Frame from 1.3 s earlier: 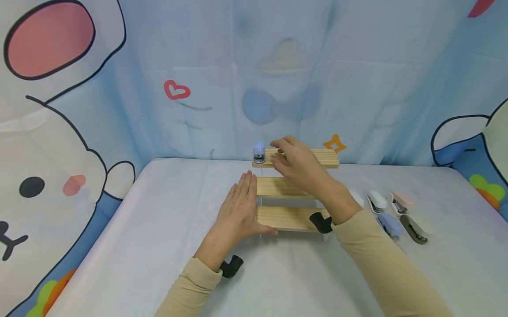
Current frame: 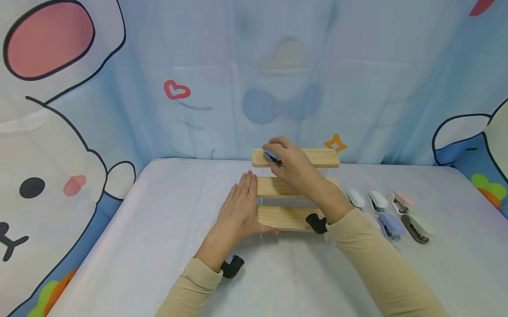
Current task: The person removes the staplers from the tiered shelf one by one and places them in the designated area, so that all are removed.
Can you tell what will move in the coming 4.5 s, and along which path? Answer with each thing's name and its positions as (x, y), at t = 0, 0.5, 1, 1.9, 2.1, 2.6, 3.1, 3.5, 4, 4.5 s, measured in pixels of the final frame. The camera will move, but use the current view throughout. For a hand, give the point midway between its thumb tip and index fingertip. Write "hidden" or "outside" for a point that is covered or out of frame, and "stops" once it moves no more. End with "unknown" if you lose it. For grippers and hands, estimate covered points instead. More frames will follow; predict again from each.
small blue stapler: (272, 157) (277, 157) (283, 158) (303, 163) (308, 164) (324, 168) (341, 173) (354, 180) (368, 194) (377, 209)
right hand: (280, 156) (283, 156) (290, 157) (309, 161) (313, 163) (329, 167) (346, 172) (358, 179) (372, 192) (378, 208)

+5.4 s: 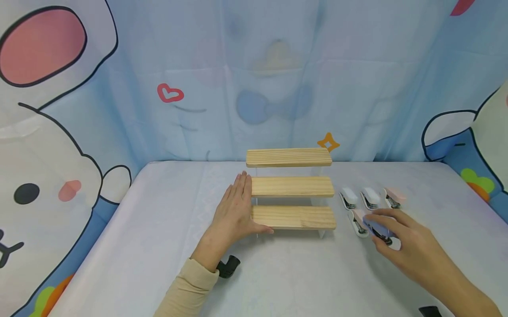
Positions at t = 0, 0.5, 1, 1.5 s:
small blue stapler: (378, 229) (377, 242) (377, 251) (374, 251)
right hand: (378, 227) (375, 241) (376, 248) (377, 246)

